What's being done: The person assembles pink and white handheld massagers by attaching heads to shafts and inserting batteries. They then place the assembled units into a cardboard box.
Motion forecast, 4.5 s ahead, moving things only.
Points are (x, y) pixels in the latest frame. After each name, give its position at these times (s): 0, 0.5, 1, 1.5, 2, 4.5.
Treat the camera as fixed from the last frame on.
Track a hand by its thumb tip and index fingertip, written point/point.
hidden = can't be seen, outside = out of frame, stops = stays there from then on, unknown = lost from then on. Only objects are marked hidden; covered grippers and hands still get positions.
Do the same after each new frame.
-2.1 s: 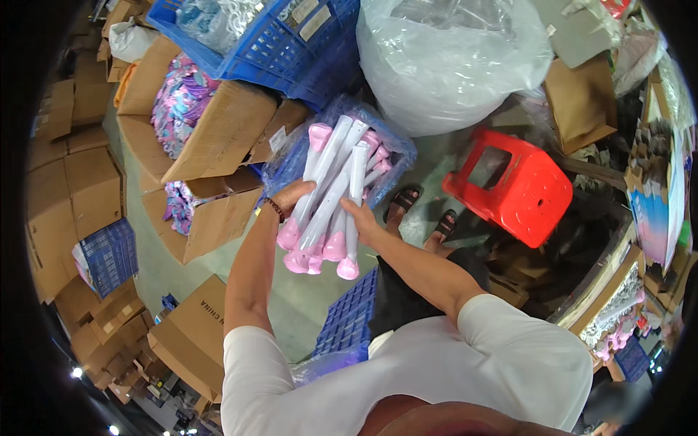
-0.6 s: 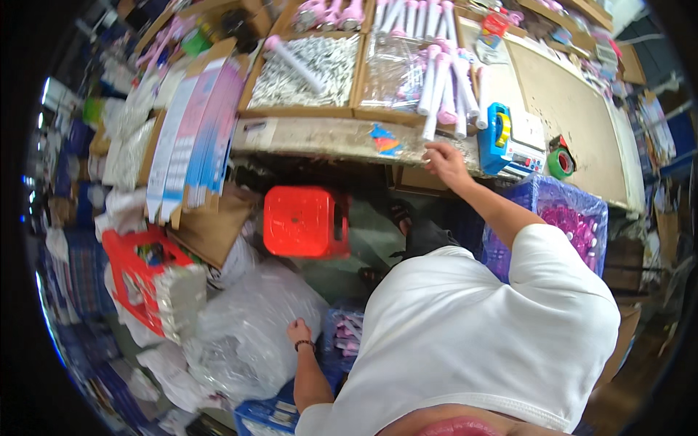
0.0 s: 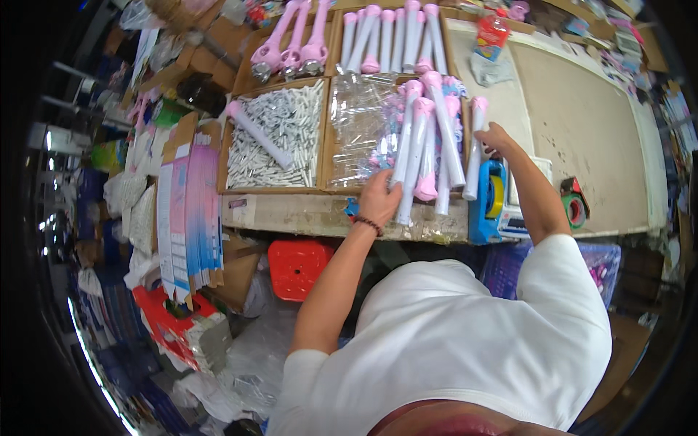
bunch of pink and white wands: (428, 145) (439, 143) (442, 136) (443, 127) (288, 289) (343, 370)
left hand: (398, 185)/(389, 172) (420, 173)/(399, 141) (440, 159)/(438, 148) (439, 175)/(428, 142) (312, 306)/(295, 291) unknown
right hand: (477, 134)/(489, 128) (463, 127)/(463, 135) (460, 135)/(456, 137) (468, 138)/(452, 127) (301, 267)/(305, 260) (381, 241)/(379, 235)

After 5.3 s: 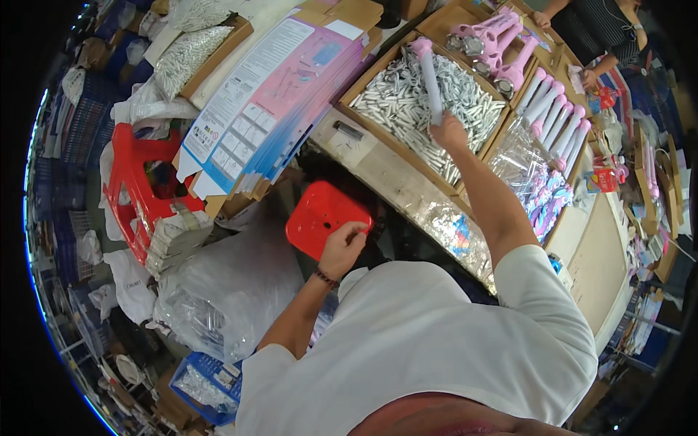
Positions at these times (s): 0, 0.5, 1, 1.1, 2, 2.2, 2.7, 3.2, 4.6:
white wand with pink head: (430, 83) (435, 175) (515, 227) (518, 236) (518, 223) (509, 220) (505, 220) (501, 215) (543, 196)
left hand: (361, 234)/(365, 227) (427, 160)/(432, 116) (533, 215)/(537, 154) (538, 217)/(538, 158) (539, 223)/(539, 169) (525, 202)/(538, 162) (516, 194)/(535, 159) (513, 182)/(526, 153) (344, 132)/(326, 93)
right hand: (430, 126)/(443, 115) (431, 232)/(435, 210) (479, 275)/(472, 254) (490, 279)/(476, 259) (488, 261)/(504, 246) (473, 276)/(486, 252) (472, 280)/(483, 253) (476, 280)/(483, 254) (535, 226)/(547, 217)

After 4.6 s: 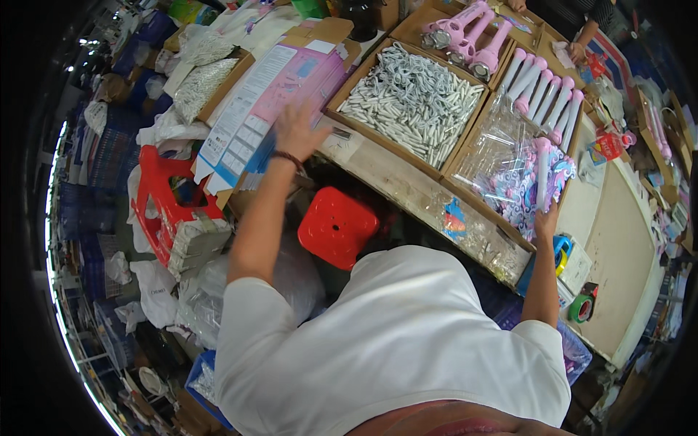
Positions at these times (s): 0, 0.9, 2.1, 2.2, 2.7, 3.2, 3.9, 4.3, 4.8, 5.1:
pink and blue product box: (273, 109) (466, 186) (487, 324) (494, 352) (495, 414) (501, 424) outside outside outside outside
left hand: (327, 129)/(309, 99) (402, 206)/(428, 193) (490, 305)/(492, 299) (497, 333)/(500, 326) (499, 395)/(503, 390) (502, 411)/(506, 406) outside outside outside outside
right hand: (540, 208)/(552, 198) (456, 208)/(441, 203) (455, 329)/(453, 324) (451, 346)/(451, 341) (435, 399)/(435, 396) (396, 408)/(393, 405) outside unknown

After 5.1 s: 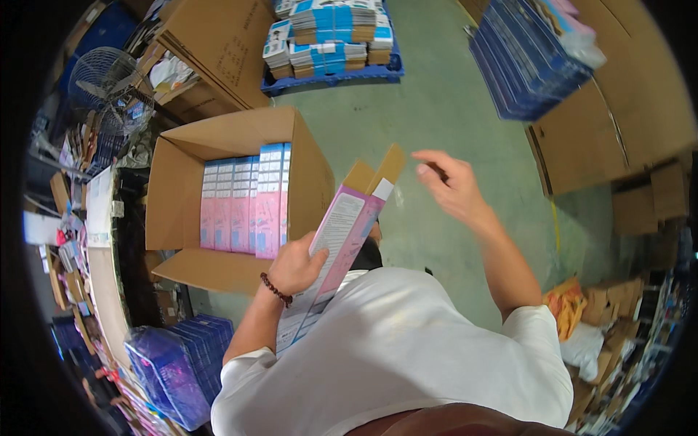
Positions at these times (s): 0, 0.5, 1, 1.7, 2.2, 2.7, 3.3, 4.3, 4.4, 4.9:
pink and blue product box: (336, 245) (316, 133) (313, 80) (268, 94) (273, 65) (284, 66) (373, 109) (417, 334) (409, 355) (305, 406)
left hand: (323, 252)/(324, 236) (312, 131)/(308, 133) (316, 83)/(309, 90) (281, 90)/(275, 100) (280, 58)/(278, 69) (289, 59)/(289, 72) (399, 99)/(392, 112) (423, 347)/(421, 349) (410, 368)/(408, 370) (303, 410)/(297, 408)
right hand: (423, 173)/(418, 160) (471, 188)/(469, 193) (373, 50)/(373, 53) (144, 65)/(147, 70) (128, 82)/(137, 85) (131, 77)/(134, 85) (235, 121)/(243, 127) (225, 127)/(214, 120) (225, 153)/(213, 146) (231, 276)/(216, 264)

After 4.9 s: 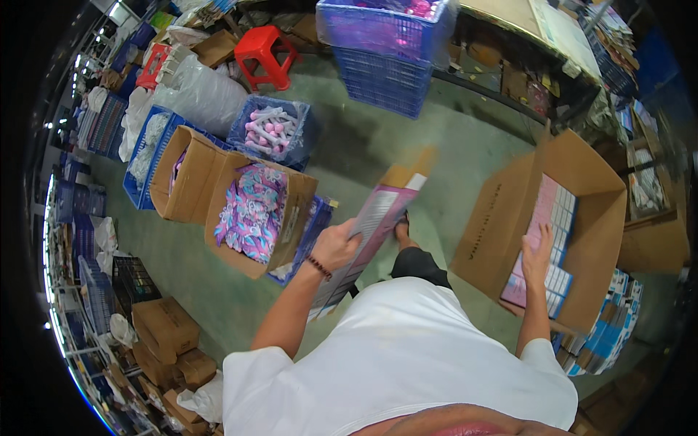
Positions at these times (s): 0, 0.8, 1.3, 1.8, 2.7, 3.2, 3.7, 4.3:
pink and blue product box: (363, 240) (264, 72) outside outside outside outside outside outside
left hand: (357, 235)/(359, 223) (261, 70)/(260, 69) (274, 3)/outside outside outside outside outside outside
right hand: (529, 236)/(543, 224) (386, 46)/(387, 44) (350, 3)/(350, 2) outside outside outside outside outside

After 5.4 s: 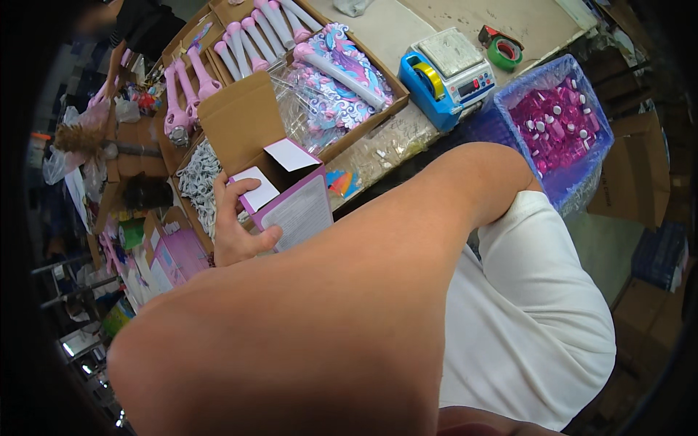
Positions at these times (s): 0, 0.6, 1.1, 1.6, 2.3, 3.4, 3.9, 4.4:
pink and blue product box: (289, 207) (284, 190) (271, 225) (263, 235) (297, 237) (367, 207) (324, 223) (220, 241)
left hand: (275, 227)/(253, 181) (268, 199)/(250, 175) (257, 239)/(226, 174) (229, 212)/(207, 150) (278, 184)/(257, 139) (382, 209)/(357, 176) (361, 212)/(342, 182) (188, 293)/(138, 271)
right hand: outside/(222, 427) outside/(217, 420) (262, 62)/(246, 62) (282, 160)/(256, 130) (312, 158)/(291, 159) (445, 129)/(441, 133) (362, 176)/(378, 193) (306, 238)/(274, 185)

